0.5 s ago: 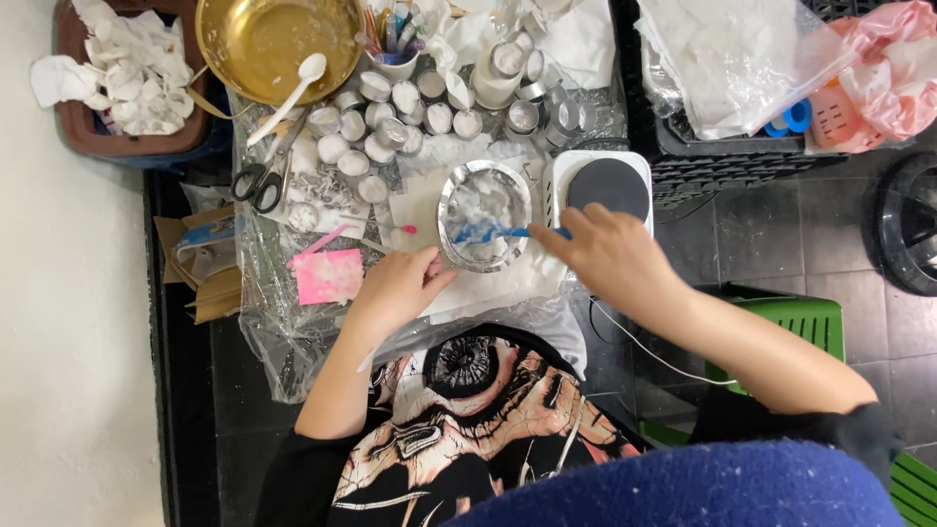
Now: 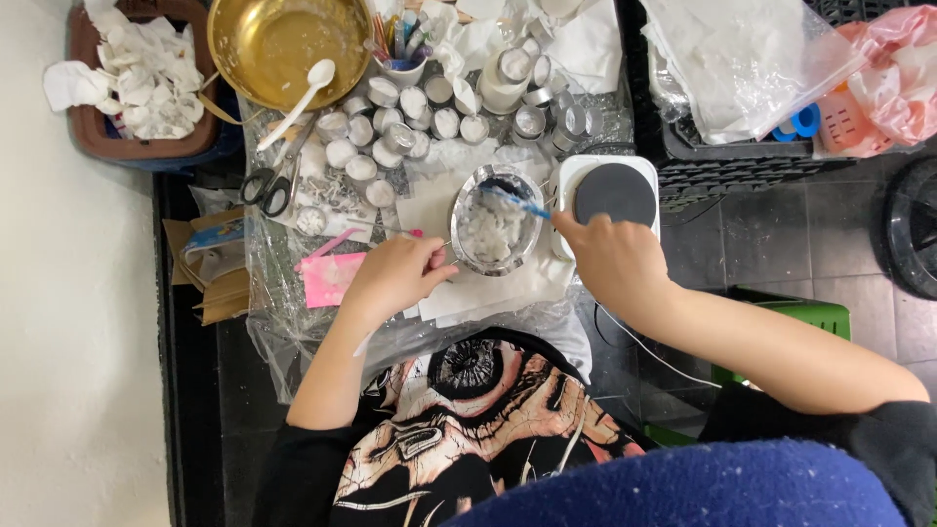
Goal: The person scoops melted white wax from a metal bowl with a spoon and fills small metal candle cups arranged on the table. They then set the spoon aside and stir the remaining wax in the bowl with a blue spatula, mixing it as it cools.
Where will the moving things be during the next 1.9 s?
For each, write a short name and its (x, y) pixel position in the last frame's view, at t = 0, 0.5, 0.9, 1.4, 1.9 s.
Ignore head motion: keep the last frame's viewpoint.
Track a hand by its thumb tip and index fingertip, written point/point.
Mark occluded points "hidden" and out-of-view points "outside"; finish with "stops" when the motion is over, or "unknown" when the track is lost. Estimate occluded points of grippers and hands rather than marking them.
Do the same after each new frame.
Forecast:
blue spatula: (530, 208) (511, 271) (505, 260) (503, 263) (524, 211)
small silver metal wax bowl: (496, 220) (496, 226) (473, 221) (468, 218) (480, 222)
left hand: (454, 271)/(428, 268) (468, 283)/(448, 282) (452, 283)/(428, 285) (448, 282)/(421, 288) (450, 279)/(425, 280)
right hand: (590, 243)/(560, 212) (531, 297)/(537, 307) (529, 275)/(528, 293) (542, 293)/(540, 282) (582, 244)/(559, 221)

